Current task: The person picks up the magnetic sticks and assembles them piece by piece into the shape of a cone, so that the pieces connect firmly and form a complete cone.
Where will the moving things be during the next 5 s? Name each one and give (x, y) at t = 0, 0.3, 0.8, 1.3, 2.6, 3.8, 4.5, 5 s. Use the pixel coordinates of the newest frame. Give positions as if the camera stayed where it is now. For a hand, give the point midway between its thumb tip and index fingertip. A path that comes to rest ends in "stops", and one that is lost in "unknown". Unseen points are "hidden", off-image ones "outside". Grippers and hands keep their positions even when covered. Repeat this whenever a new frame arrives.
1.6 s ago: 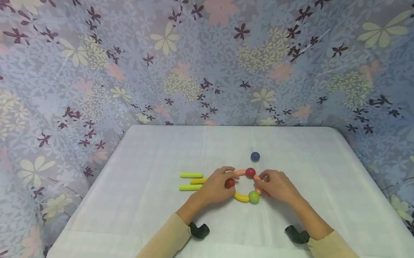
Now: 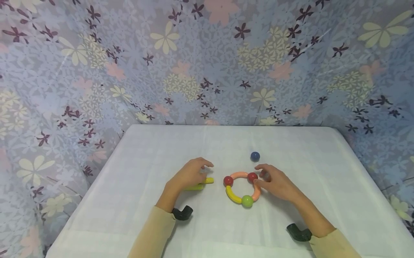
lime green magnetic stick: (193, 175) (193, 175) (195, 175) (196, 166) (227, 169) (228, 169) (233, 163) (238, 165)
left hand: (215, 171) (205, 172) (205, 173) (206, 163) (230, 165) (228, 167) (217, 178) (215, 179)
right hand: (259, 175) (256, 178) (257, 181) (257, 181) (255, 183) (257, 184) (257, 189) (256, 196)

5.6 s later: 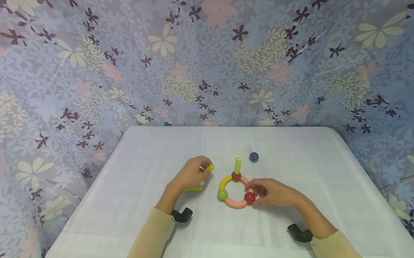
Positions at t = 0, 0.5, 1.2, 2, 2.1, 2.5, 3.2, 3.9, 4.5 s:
lime green magnetic stick: (238, 165) (239, 161) (240, 161) (241, 161) (241, 161) (241, 161) (244, 166) (246, 168) (252, 171)
straight yellow magnetic stick: (208, 170) (211, 169) (218, 174) (222, 175) (222, 176) (222, 175) (217, 171) (219, 170) (223, 172)
left hand: (216, 168) (217, 164) (221, 169) (228, 173) (228, 174) (227, 185) (224, 182) (225, 182) (229, 183)
right hand: (254, 196) (252, 193) (252, 194) (251, 194) (252, 195) (251, 195) (248, 201) (256, 187) (253, 182)

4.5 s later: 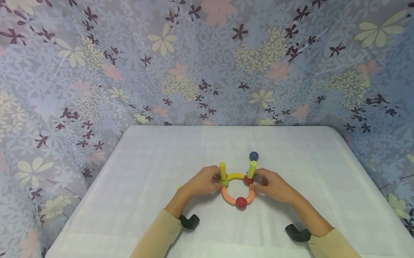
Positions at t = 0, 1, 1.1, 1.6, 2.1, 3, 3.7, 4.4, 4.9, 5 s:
lime green magnetic stick: (252, 170) (258, 173) (258, 173) (258, 174) stops
straight yellow magnetic stick: (223, 171) (230, 166) stops
lime green magnetic stick: (180, 187) (180, 187) (180, 187) (195, 184) (205, 178) (218, 178) (230, 185) (233, 189) stops
left hand: (229, 182) (210, 182) (208, 185) (209, 182) (215, 170) (223, 171) (235, 180) (238, 184) (229, 164) (230, 165)

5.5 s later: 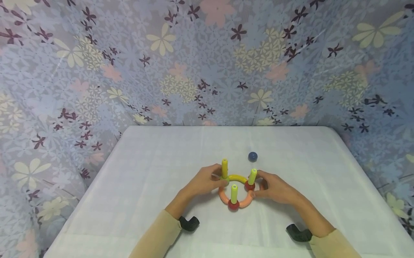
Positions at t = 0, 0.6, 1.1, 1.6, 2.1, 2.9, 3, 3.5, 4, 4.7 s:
straight yellow magnetic stick: (224, 168) (223, 171) (224, 173) (224, 173) (224, 174) (225, 175) (226, 175) (227, 177) stops
blue magnetic ball: (252, 156) (252, 156) (252, 156) (252, 156) (252, 156) (251, 157) (250, 157) (243, 160) (236, 166) (234, 167)
right hand: (254, 187) (253, 187) (254, 190) (260, 175) (257, 155) (255, 156) (254, 156) (248, 158) (241, 166) (244, 166)

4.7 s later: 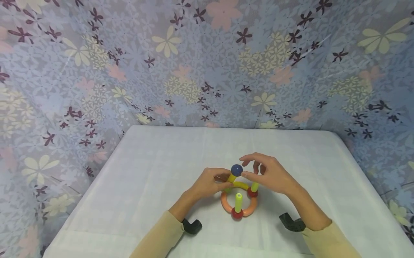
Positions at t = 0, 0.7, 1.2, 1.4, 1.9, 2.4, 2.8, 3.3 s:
ring of curved magnetic sticks and balls: (239, 199) (239, 199) (239, 199) (239, 199) (239, 199) (235, 193) stops
lime green magnetic stick: (255, 186) (256, 181) (252, 183) (250, 184) (248, 185) (243, 178) (240, 174) (240, 175)
lime green magnetic stick: (238, 203) (238, 203) (238, 203) (238, 203) (238, 203) (235, 197) (233, 193) (234, 189)
right hand: (246, 169) (257, 185) (256, 187) (254, 188) (253, 188) (253, 183) (240, 191) (240, 192)

